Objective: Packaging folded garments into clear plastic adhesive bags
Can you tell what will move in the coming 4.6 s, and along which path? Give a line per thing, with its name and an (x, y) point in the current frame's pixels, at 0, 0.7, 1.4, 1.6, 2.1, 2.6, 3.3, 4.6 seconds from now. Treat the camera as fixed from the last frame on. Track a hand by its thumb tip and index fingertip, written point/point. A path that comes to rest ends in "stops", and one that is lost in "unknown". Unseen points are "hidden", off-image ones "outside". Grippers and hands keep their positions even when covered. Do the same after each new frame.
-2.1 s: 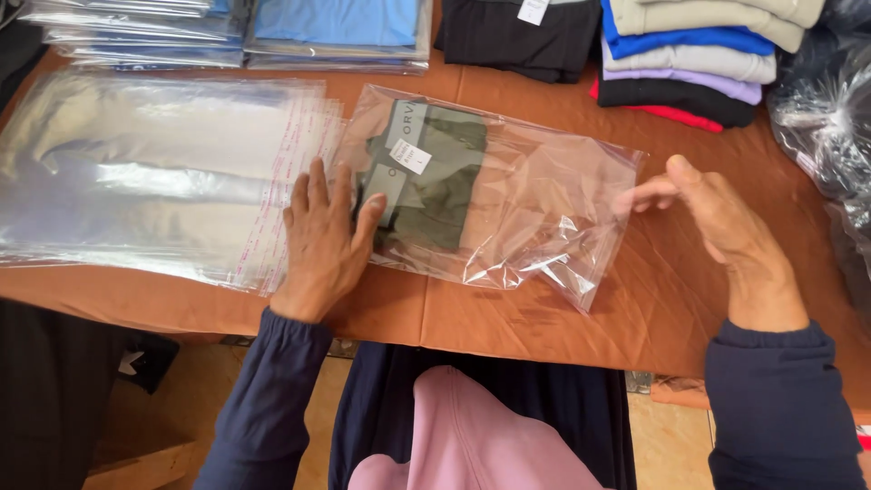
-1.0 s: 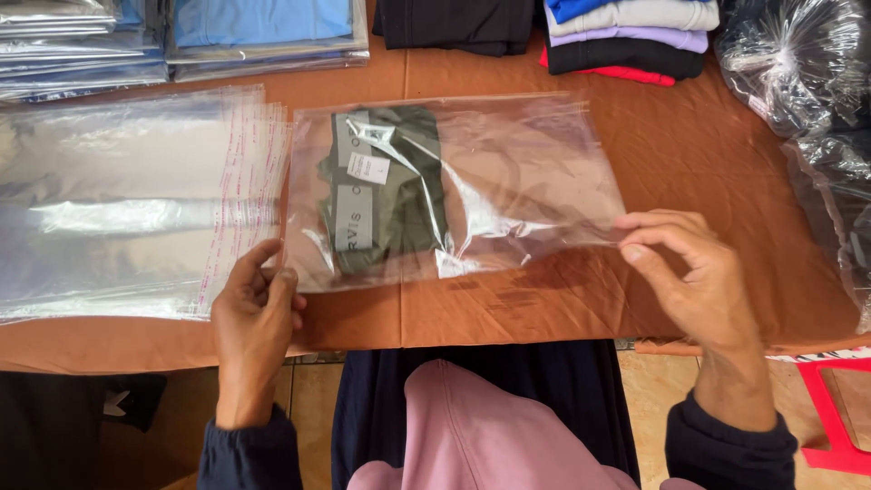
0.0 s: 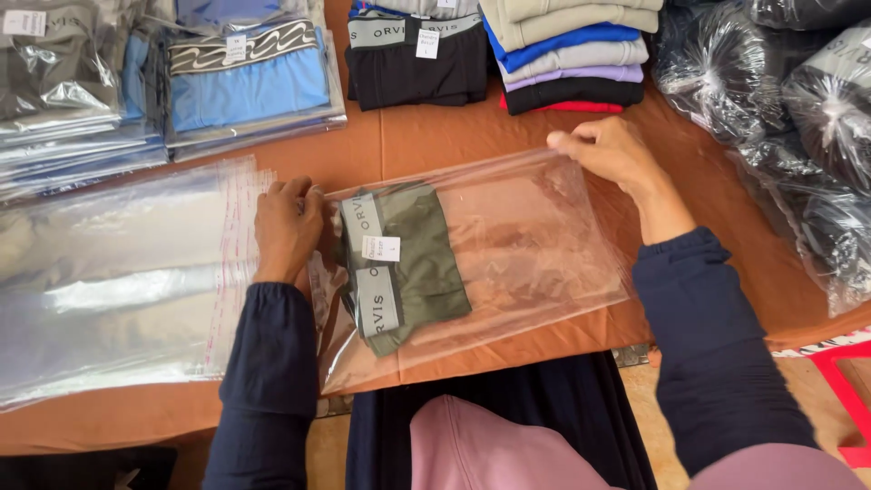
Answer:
clear plastic bag with olive green boxer briefs: (456, 259) (446, 243) (451, 224) (449, 221) (449, 217) (449, 218) (454, 220) (451, 225)
left hand: (316, 193)/(309, 186) (293, 185)/(282, 160) (291, 175)/(287, 166) (281, 168)/(278, 161) (288, 191)/(287, 165) (312, 175)/(303, 167) (290, 183)/(289, 168) (405, 222)/(377, 169)
right hand: (550, 135)/(561, 148) (548, 117)/(546, 119) (550, 121)/(554, 83) (550, 116)/(560, 79) (512, 171)/(515, 140) (512, 192)/(510, 140) (518, 190)/(517, 152) (463, 264)/(448, 206)

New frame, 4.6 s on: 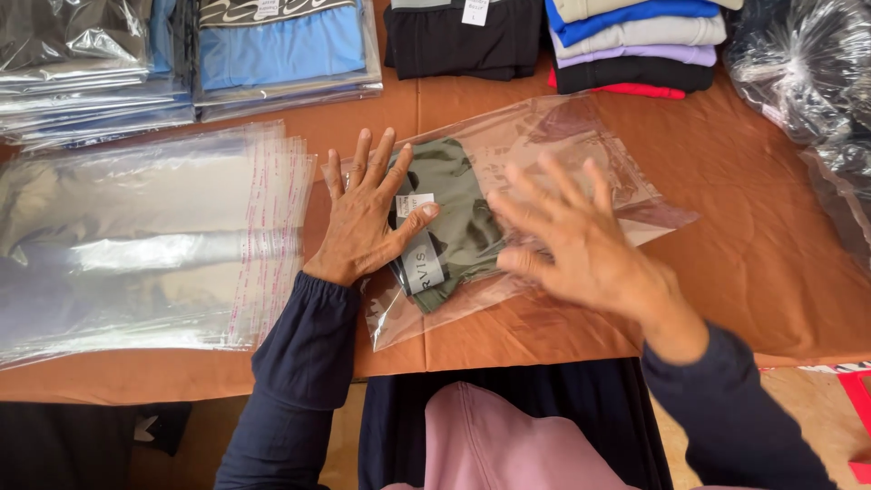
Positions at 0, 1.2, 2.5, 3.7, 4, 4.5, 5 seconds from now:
clear plastic bag with olive green boxer briefs: (487, 215) (497, 214) (494, 209) (519, 198) (553, 173) (532, 220) (490, 282)
left hand: (438, 209)/(412, 148) (456, 233)/(430, 164) (460, 140)/(439, 122) (465, 95)/(450, 114) (453, 47)/(424, 42) (394, 182)/(391, 196) (357, 281)/(363, 282)
right hand: (500, 261)/(487, 195) (522, 331)/(518, 276) (520, 300)/(532, 251) (570, 251)/(566, 259) (684, 217)/(675, 215) (693, 284)/(676, 285) (571, 386)/(560, 387)

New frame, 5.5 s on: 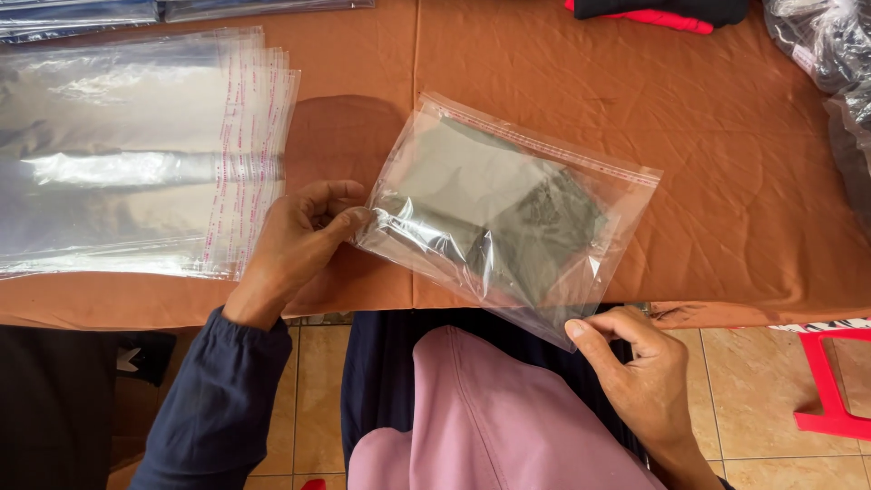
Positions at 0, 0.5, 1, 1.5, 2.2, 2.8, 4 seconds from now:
clear plastic bag with olive green boxer briefs: (504, 218) (498, 214) (445, 188) (450, 157) (517, 146) (513, 155) (519, 139)
left hand: (365, 212)/(367, 196) (363, 236)/(362, 203) (311, 105)/(309, 102) outside (505, 87)/(479, 45) (522, 153)/(480, 86) (459, 39)/(453, 49)
right hand: (576, 324)/(580, 340) (538, 324)/(555, 305) (550, 289)/(547, 288) (533, 213)/(522, 213) (607, 174)/(619, 126) (572, 62)/(574, 32) (576, 29)/(570, 5)

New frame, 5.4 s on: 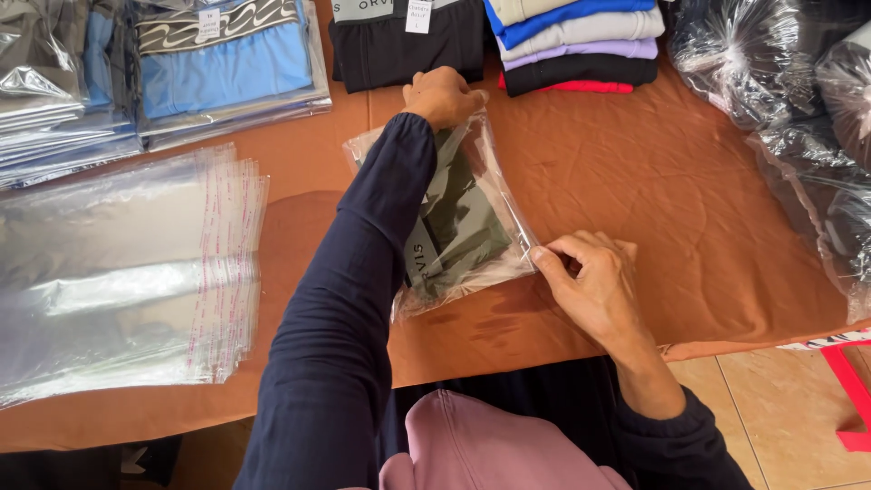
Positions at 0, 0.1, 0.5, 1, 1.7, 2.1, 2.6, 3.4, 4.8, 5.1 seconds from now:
clear plastic bag with olive green boxer briefs: (449, 211) (453, 208) (459, 197) (469, 191) stops
left hand: (480, 96)/(469, 118) (482, 96)/(477, 116) (495, 85)/(493, 99) (460, 125)/(435, 99) (459, 184)/(420, 124) (476, 170)/(442, 129) (474, 172)/(438, 129) (467, 175)/(434, 118) (466, 162)/(434, 122) (415, 138)/(383, 101)
right hand: (537, 253)/(542, 265) (538, 253)/(543, 268) (545, 255)/(555, 276) (538, 241)/(557, 205) (502, 221)/(500, 164) (451, 199)/(444, 146) (452, 195)/(441, 145) (446, 197)/(439, 146) (455, 175)/(452, 126) (452, 179)/(457, 131)

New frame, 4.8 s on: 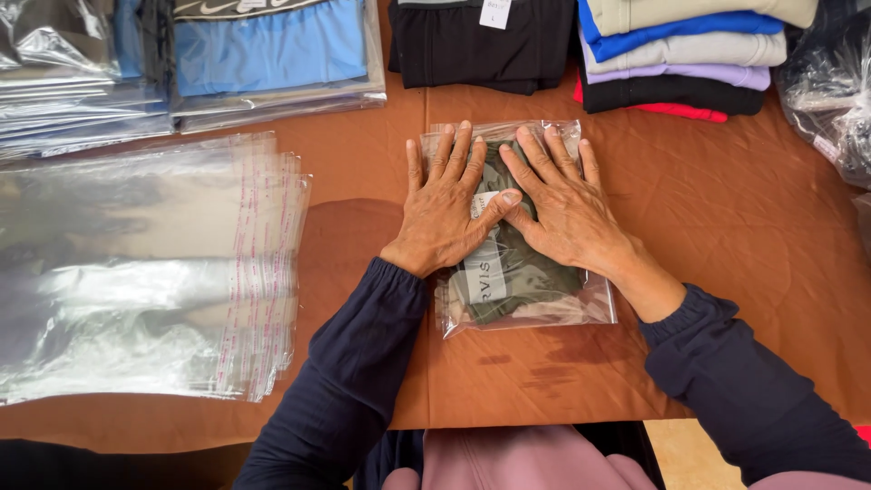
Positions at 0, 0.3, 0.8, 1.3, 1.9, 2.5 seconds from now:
left hand: (516, 194)/(482, 139) (460, 160)/(427, 111) (464, 165)/(422, 111) (462, 171)/(415, 102) (471, 174)/(421, 106) (524, 223)/(489, 154)
right hand: (500, 205)/(502, 147) (497, 210)/(507, 153) (494, 207)/(506, 152) (499, 204)/(510, 151) (501, 200)/(515, 147) (505, 231)/(499, 170)

